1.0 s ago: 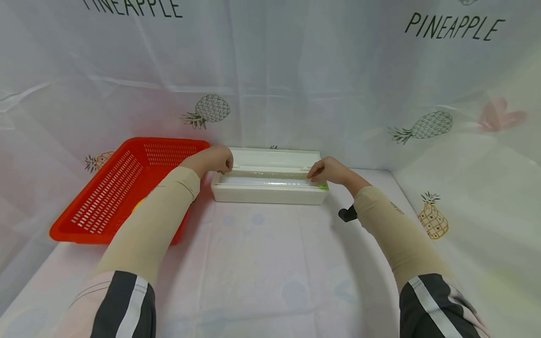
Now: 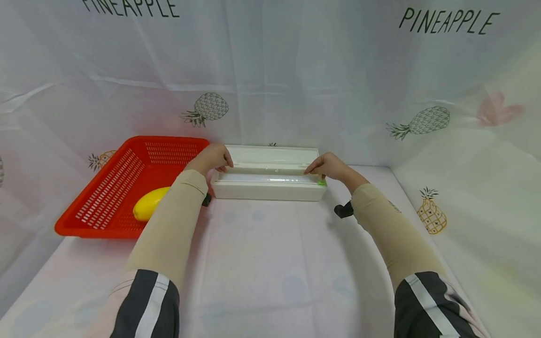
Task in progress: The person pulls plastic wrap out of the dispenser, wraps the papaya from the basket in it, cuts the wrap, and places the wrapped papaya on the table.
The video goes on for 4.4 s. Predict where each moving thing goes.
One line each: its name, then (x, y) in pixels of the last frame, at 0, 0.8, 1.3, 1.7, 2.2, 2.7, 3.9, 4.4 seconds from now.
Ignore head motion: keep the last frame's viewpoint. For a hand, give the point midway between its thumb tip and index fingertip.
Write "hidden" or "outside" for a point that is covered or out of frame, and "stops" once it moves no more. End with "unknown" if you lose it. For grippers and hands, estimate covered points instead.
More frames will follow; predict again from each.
clear plastic wrap sheet: (269, 175) (268, 173) (270, 171) (270, 169) (271, 164) (271, 158) (271, 145) (272, 140)
left hand: (229, 166) (231, 168) (235, 165) (235, 164) (234, 156) (234, 146) (230, 120) (229, 107)
right hand: (311, 173) (308, 171) (307, 166) (307, 163) (309, 156) (311, 146) (316, 121) (321, 109)

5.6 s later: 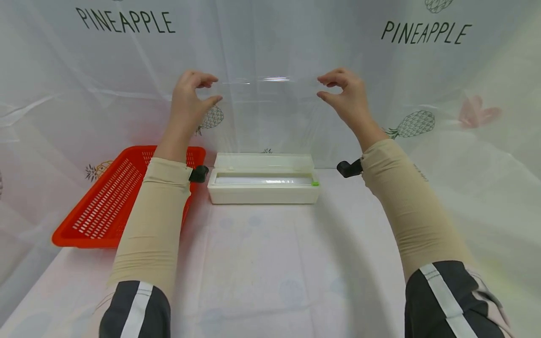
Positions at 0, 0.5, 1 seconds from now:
right hand: (321, 84) (336, 90) unknown

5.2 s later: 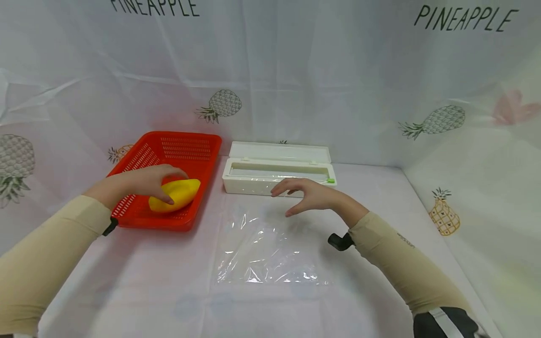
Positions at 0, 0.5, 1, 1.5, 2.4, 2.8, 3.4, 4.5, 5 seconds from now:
yellow papaya: (174, 195) (174, 195) (175, 196) (171, 186) (220, 172) (250, 183) (272, 191) (279, 209) (276, 218)
left hand: (178, 193) (181, 197) (183, 199) (177, 185) (220, 173) (251, 187) (268, 195) (268, 209) (265, 218)
right hand: (280, 208) (274, 210) (267, 219) (264, 213) (269, 192) (278, 179) (294, 187) (299, 211) (295, 220)

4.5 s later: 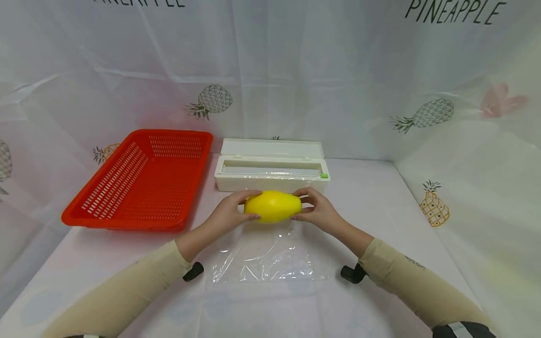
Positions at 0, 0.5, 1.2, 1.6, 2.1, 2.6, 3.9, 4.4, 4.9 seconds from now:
yellow papaya: (272, 207) (269, 215) (272, 218) (271, 216) (270, 210) stops
clear plastic wrap sheet: (269, 238) (269, 238) (269, 238) (269, 238) (269, 238) (269, 238) (271, 233) (270, 224) (273, 211)
left hand: (261, 207) (259, 216) (257, 221) (253, 221) (244, 231) (228, 280) (214, 276) (210, 260) (214, 231)
right hand: (293, 208) (289, 217) (294, 224) (295, 224) (304, 228) (318, 263) (327, 273) (334, 259) (336, 233)

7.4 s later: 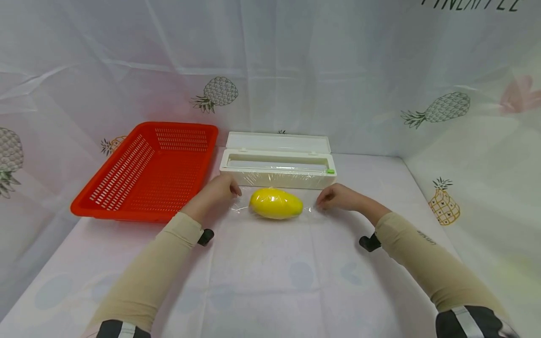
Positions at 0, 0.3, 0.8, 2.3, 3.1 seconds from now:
left hand: (237, 198) (239, 205) (240, 207) (273, 206) (272, 205)
right hand: (322, 208) (320, 217) (321, 220) (283, 210) (280, 204)

